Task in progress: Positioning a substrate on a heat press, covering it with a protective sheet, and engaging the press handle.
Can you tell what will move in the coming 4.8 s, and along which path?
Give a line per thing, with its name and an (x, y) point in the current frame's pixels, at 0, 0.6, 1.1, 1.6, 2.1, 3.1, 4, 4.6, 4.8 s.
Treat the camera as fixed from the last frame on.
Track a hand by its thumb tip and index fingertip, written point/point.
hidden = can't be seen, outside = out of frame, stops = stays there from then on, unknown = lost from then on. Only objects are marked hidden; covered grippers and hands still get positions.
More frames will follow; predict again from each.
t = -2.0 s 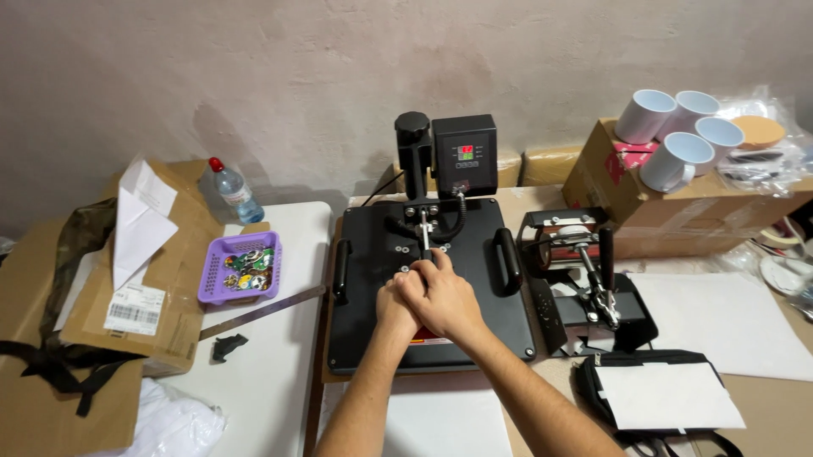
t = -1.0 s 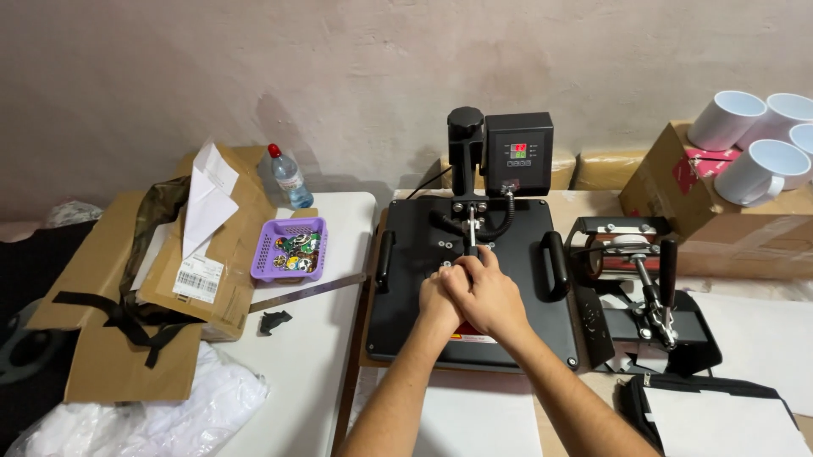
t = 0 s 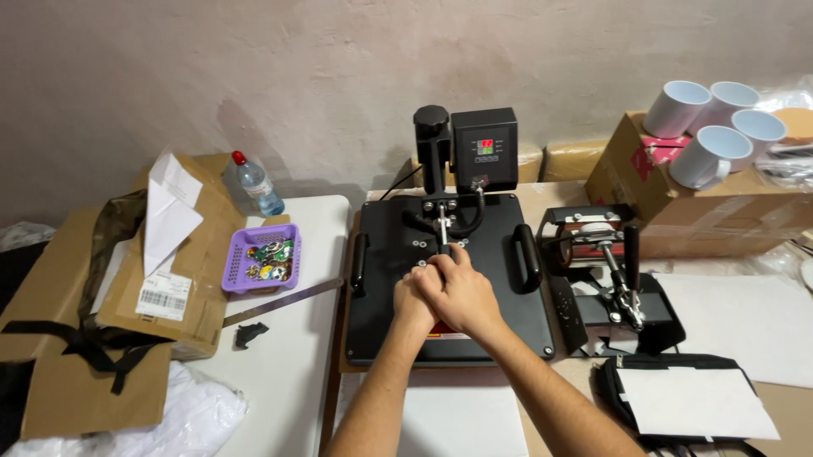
right hand: (418, 278)/(430, 265) (417, 278)/(430, 265) (417, 278)/(429, 266) (418, 277)/(430, 266) (418, 278)/(429, 267) (418, 279)/(430, 266) (430, 274)/(441, 253) (422, 269)/(439, 253) (418, 270)/(435, 261)

